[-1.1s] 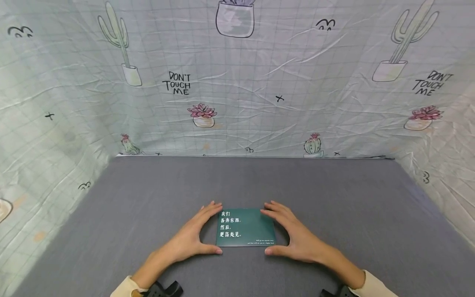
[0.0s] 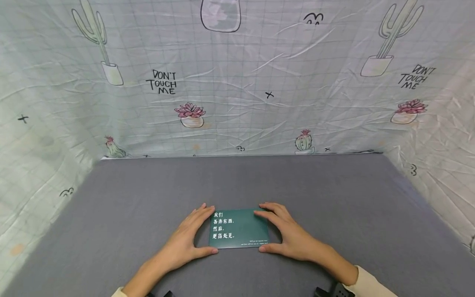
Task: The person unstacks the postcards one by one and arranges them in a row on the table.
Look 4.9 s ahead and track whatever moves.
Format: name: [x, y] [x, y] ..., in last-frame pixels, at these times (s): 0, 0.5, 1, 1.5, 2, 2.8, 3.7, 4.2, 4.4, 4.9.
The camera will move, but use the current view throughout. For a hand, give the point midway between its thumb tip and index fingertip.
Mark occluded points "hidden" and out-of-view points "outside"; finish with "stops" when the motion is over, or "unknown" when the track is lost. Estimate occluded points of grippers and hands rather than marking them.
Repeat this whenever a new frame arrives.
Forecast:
green postcard with four lines of white text: [239, 228] [239, 229] [239, 227] [236, 222] [223, 210] [197, 193] [175, 179] [167, 177] stops
left hand: [215, 230] [215, 231] [215, 230] [212, 224] [201, 213] [175, 197] [159, 182] [152, 179] stops
right hand: [255, 231] [256, 231] [256, 230] [254, 225] [240, 214] [214, 198] [192, 184] [182, 181] [181, 181] [179, 184]

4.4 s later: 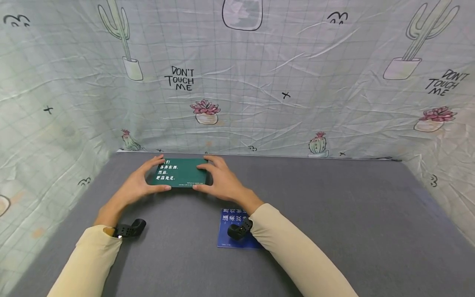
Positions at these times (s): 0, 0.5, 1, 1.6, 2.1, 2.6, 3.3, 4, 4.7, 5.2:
left hand: [165, 174] [164, 177] [164, 179] [164, 181] [164, 182] [164, 180] [174, 176] [199, 192] [220, 223] [226, 232]
right hand: [194, 178] [191, 180] [189, 182] [190, 184] [190, 185] [190, 184] [206, 187] [231, 199] [259, 218] [267, 225]

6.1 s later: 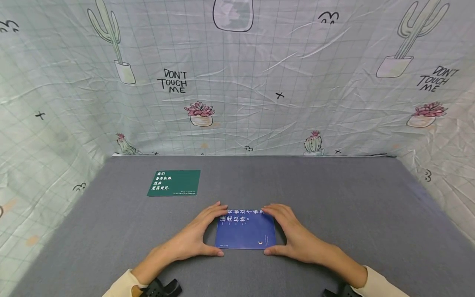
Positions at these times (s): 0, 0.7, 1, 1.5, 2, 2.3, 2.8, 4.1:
blue postcard with a crescent moon: [246, 229] [247, 227] [247, 224] [243, 220] [237, 212] [235, 205] [233, 196] [225, 183]
left hand: [225, 233] [225, 230] [224, 228] [221, 223] [215, 215] [214, 209] [214, 200] unknown
right hand: [262, 231] [263, 229] [263, 227] [259, 225] [253, 218] [250, 211] [249, 201] [237, 185]

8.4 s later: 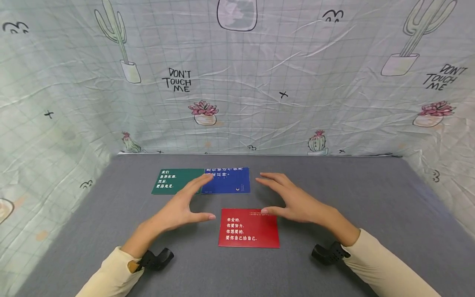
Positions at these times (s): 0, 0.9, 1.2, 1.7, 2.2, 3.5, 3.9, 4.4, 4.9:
red postcard with white text: [249, 228] [249, 228] [249, 228] [249, 228] [250, 228] [251, 226] [254, 219] [260, 208] [266, 201]
left hand: [212, 197] [225, 228] [227, 231] [228, 231] [227, 230] [228, 230] [231, 222] [237, 211] [243, 203]
right hand: [258, 197] [269, 230] [268, 233] [268, 234] [268, 232] [271, 228] [274, 224] [283, 214] [288, 206]

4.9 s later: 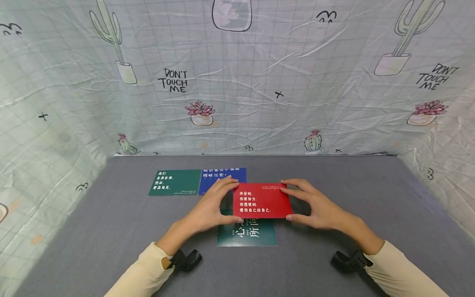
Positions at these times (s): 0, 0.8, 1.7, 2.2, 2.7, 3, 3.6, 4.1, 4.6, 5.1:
red postcard with white text: [262, 200] [268, 188] [274, 180] stops
left hand: [239, 202] [247, 189] [254, 181] [254, 182] [254, 182] [253, 182] [253, 182] [247, 176] [240, 187] [234, 206]
right hand: [283, 205] [287, 192] [291, 183] [289, 183] [288, 182] [288, 182] [288, 181] [288, 180] [282, 194] [273, 210]

